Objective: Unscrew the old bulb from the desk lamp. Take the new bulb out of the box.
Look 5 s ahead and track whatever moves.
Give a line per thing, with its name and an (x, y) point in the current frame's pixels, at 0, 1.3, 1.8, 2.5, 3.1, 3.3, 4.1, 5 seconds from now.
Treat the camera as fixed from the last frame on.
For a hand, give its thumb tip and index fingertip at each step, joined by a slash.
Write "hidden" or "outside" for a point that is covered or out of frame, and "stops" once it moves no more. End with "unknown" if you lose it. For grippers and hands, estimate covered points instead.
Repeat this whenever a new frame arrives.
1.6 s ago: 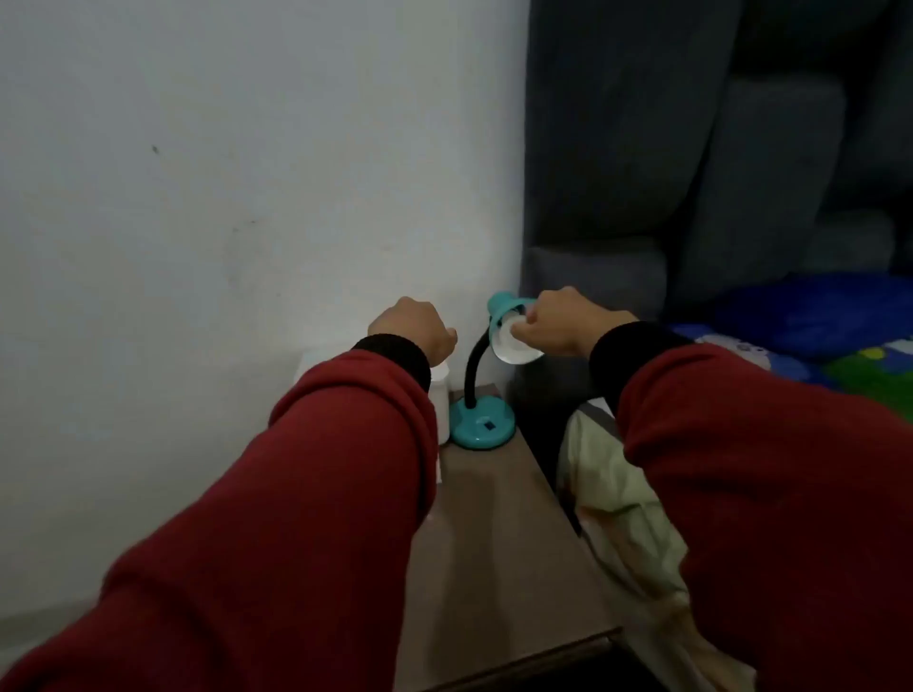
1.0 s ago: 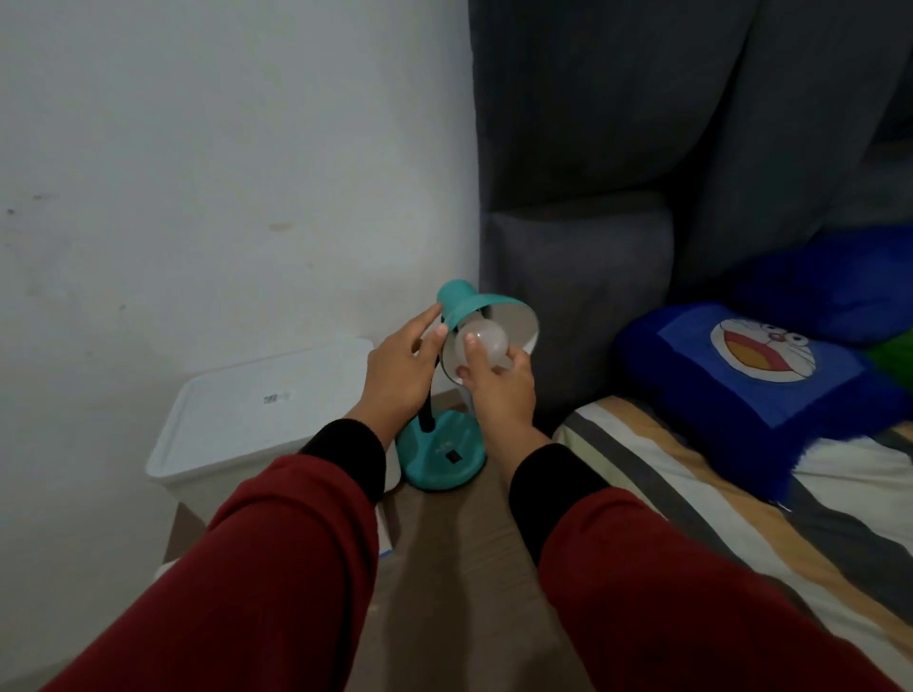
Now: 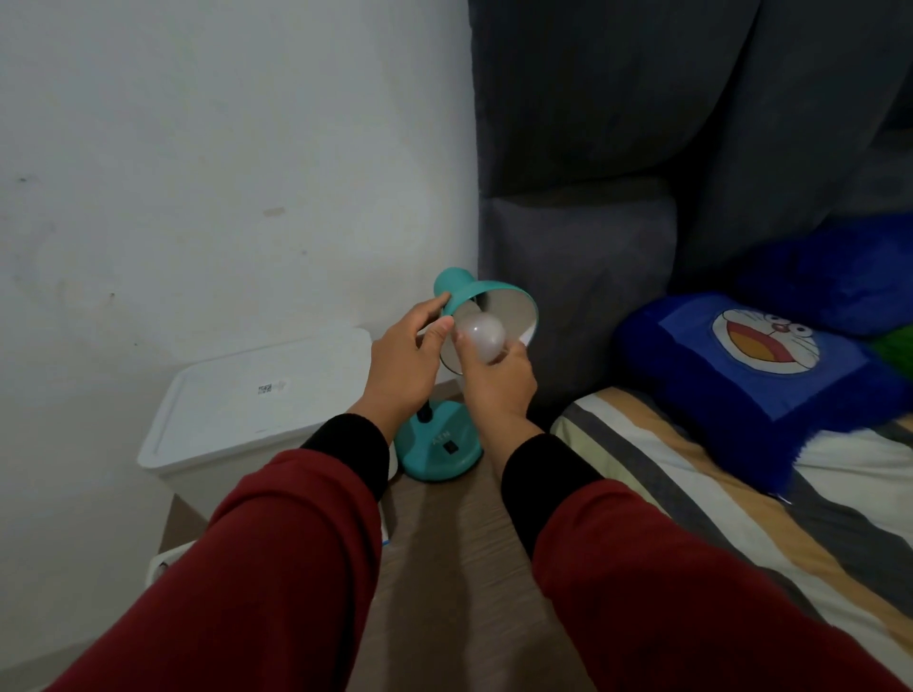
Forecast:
white light bulb: (481, 334) (481, 333) (489, 331) (487, 332) (501, 340) (514, 352) (440, 493) (397, 517)
blue and white bulb carton: (384, 529) (384, 529) (384, 529) (384, 529) (384, 529) (384, 529) (354, 506) (337, 510)
left hand: (445, 314)/(445, 290) (447, 314)/(446, 291) (448, 314)/(449, 291) (448, 313)/(448, 290) (449, 316)/(444, 289) (440, 333)/(434, 308) (367, 498)/(339, 467) (351, 509)/(299, 482)
right hand: (453, 335)/(499, 330) (467, 330)/(498, 320) (469, 331)/(517, 313) (463, 346)/(505, 322) (473, 370)/(500, 317) (477, 360)/(511, 330) (418, 514)/(440, 472) (386, 491)/(397, 447)

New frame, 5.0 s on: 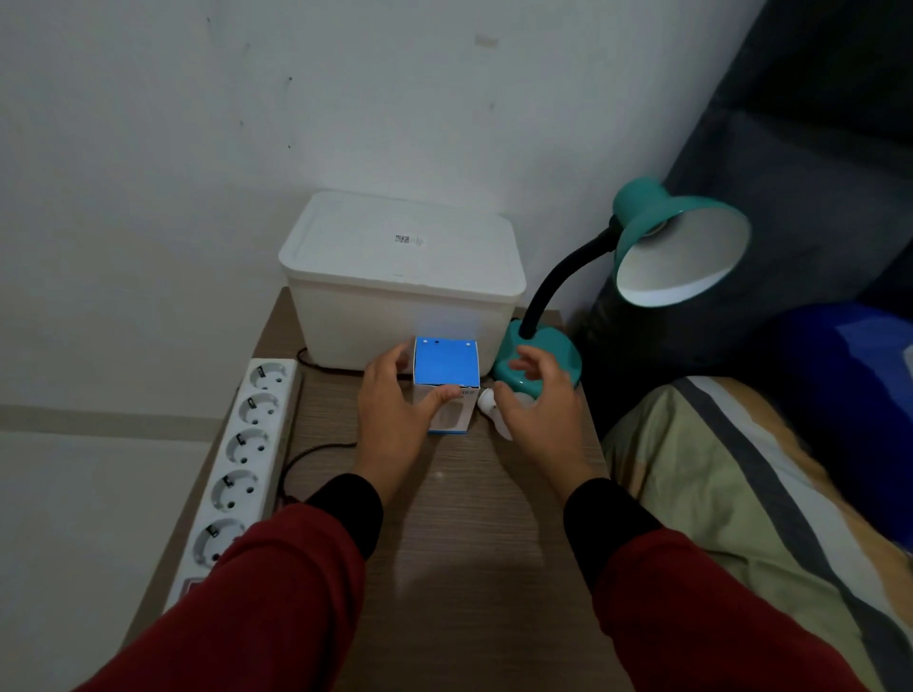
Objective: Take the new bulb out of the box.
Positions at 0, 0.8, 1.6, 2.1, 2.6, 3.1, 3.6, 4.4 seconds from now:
white light bulb: hidden hidden (447, 361) (442, 361) (483, 360) (555, 360) (536, 352) (524, 353)
left hand: (457, 385)/(410, 342) (439, 376)/(414, 333) (458, 387)/(424, 282) (458, 387)/(422, 283) (461, 387)/(422, 282) (456, 381)/(431, 292) (426, 370)/(433, 346) (433, 388)/(449, 357)
right hand: (495, 382)/(516, 346) (483, 363)/(494, 320) (445, 364)/(458, 333) (432, 370)/(455, 326) (473, 358)/(488, 294) (566, 333)/(567, 328) (541, 329)/(546, 323) (525, 328)/(531, 325)

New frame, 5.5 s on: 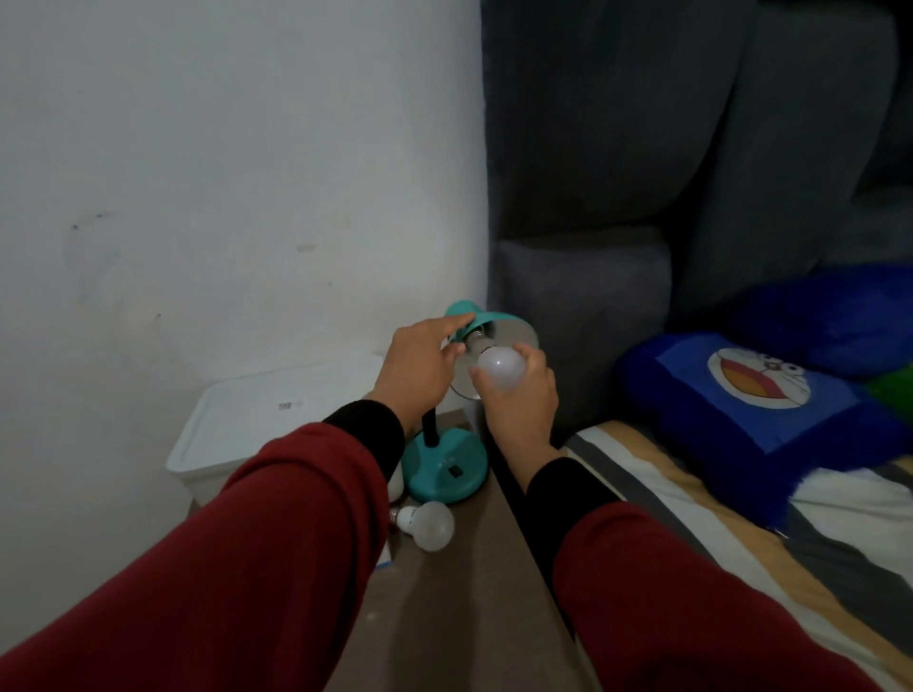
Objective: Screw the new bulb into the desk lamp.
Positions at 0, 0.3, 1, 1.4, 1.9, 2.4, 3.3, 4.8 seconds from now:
right hand: (474, 367)/(516, 339) (469, 373)/(501, 333) (463, 355)/(513, 338) (471, 360)/(511, 333) (483, 346)/(505, 355) (494, 340)/(488, 367) (482, 349)/(488, 369) (472, 351)/(494, 349)

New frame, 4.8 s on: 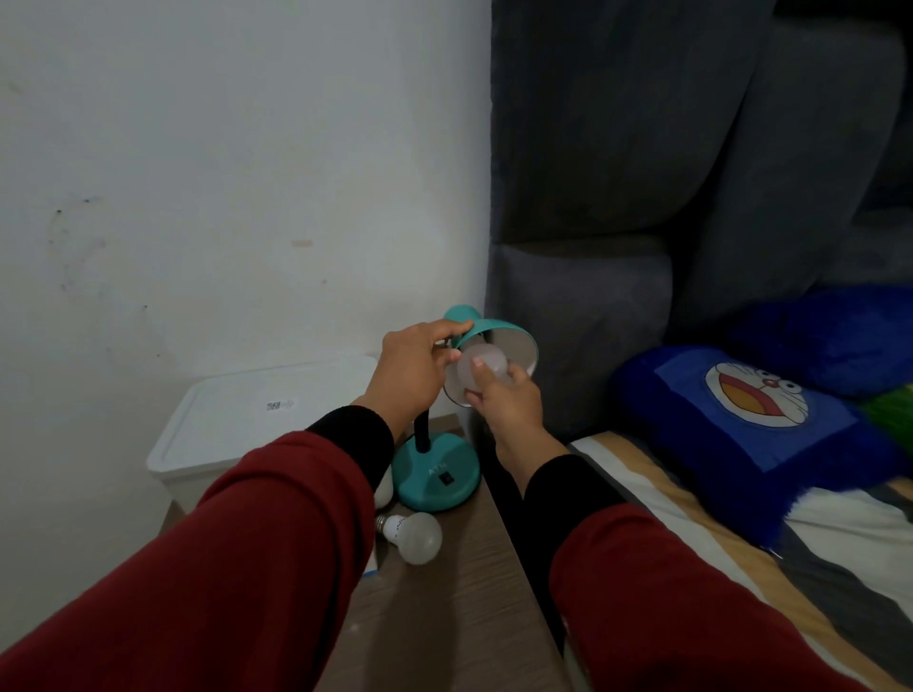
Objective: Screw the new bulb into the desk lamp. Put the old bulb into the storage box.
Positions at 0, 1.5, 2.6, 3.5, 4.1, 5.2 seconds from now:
white storage box lid: (272, 408) (272, 408) (285, 407) (267, 382) (308, 594) outside
left hand: (445, 352)/(462, 322) (371, 412)/(358, 385) (229, 452)/(185, 400) (207, 439)/(151, 388) outside/(142, 643) outside
right hand: (469, 357)/(492, 355) (472, 414)/(495, 387) (311, 449)/(346, 370) (290, 426)/(348, 354) outside/(429, 565) (403, 659)/(425, 622)

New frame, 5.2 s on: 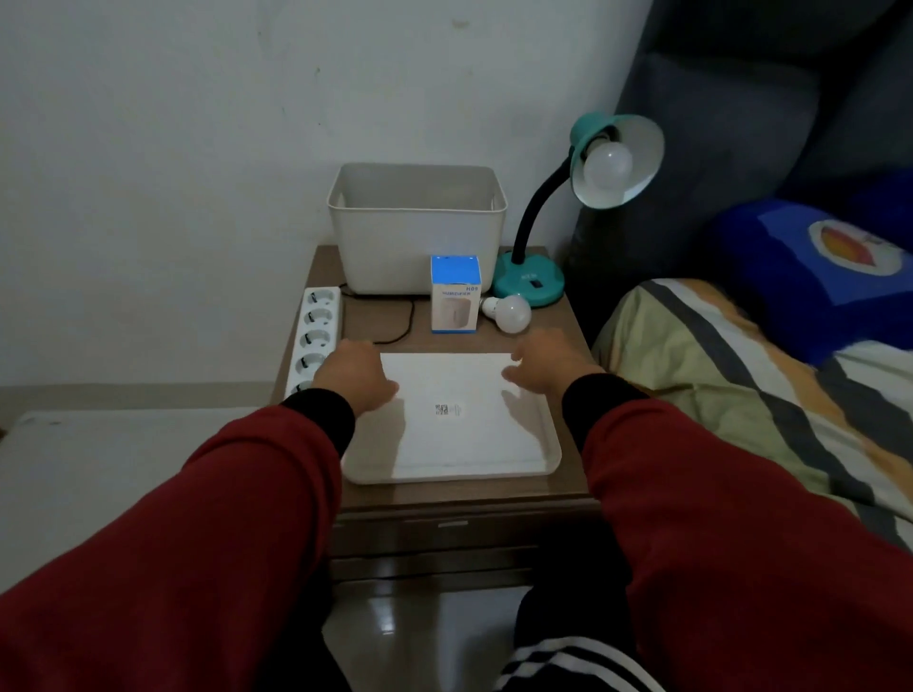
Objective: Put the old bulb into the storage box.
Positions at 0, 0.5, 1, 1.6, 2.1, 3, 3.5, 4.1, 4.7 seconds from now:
white light bulb: (508, 312) (506, 306) (513, 277) (489, 124) (433, 207) (445, 200) stops
white storage box lid: (449, 415) (449, 415) (449, 415) (449, 415) (449, 415) (449, 415) (449, 415) (445, 411) (444, 345)
left hand: (395, 377)/(366, 384) (388, 309)/(360, 309) (372, 286)/(353, 279) (371, 161)/(356, 155) (381, 213)/(371, 212) (363, 164)/(351, 154) (384, 277)/(352, 263) (427, 451)/(380, 392) (423, 387)/(365, 352)
right hand: (504, 367)/(517, 356) (489, 319)/(512, 283) (506, 283)/(522, 260) (479, 135)/(497, 108) (435, 217)/(438, 195) (484, 176)/(495, 170) (510, 291)/(522, 261) (488, 447)/(520, 391) (499, 367)/(536, 343)

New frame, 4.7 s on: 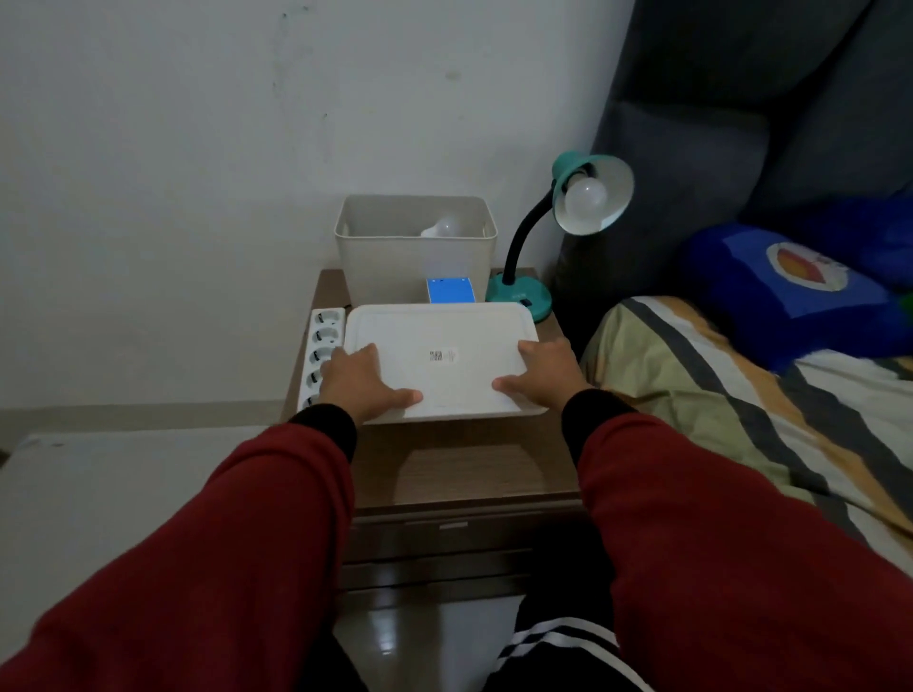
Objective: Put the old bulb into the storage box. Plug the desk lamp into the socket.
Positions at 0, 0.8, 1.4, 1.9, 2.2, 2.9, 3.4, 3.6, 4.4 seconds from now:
white storage box lid: (442, 358) (422, 224) (417, 221) (415, 216) stops
black plug with cord: hidden (365, 398) (365, 398) (365, 398) (365, 398) (365, 398) (363, 399) (359, 394) (325, 359)
left hand: (425, 396)/(371, 366) (393, 226)/(353, 200) (383, 218)/(350, 207) (380, 219)/(346, 226) (345, 227)/(326, 226) (280, 266)/(251, 278) (309, 395)/(299, 376) stops
right hand: (492, 377)/(525, 355) (458, 221)/(487, 218) (455, 216)/(478, 231) (464, 221)/(481, 226) (472, 220)/(482, 222) (374, 282)/(393, 271) (347, 387)/(362, 363) (342, 398)/(358, 372) (320, 348)/(322, 325)

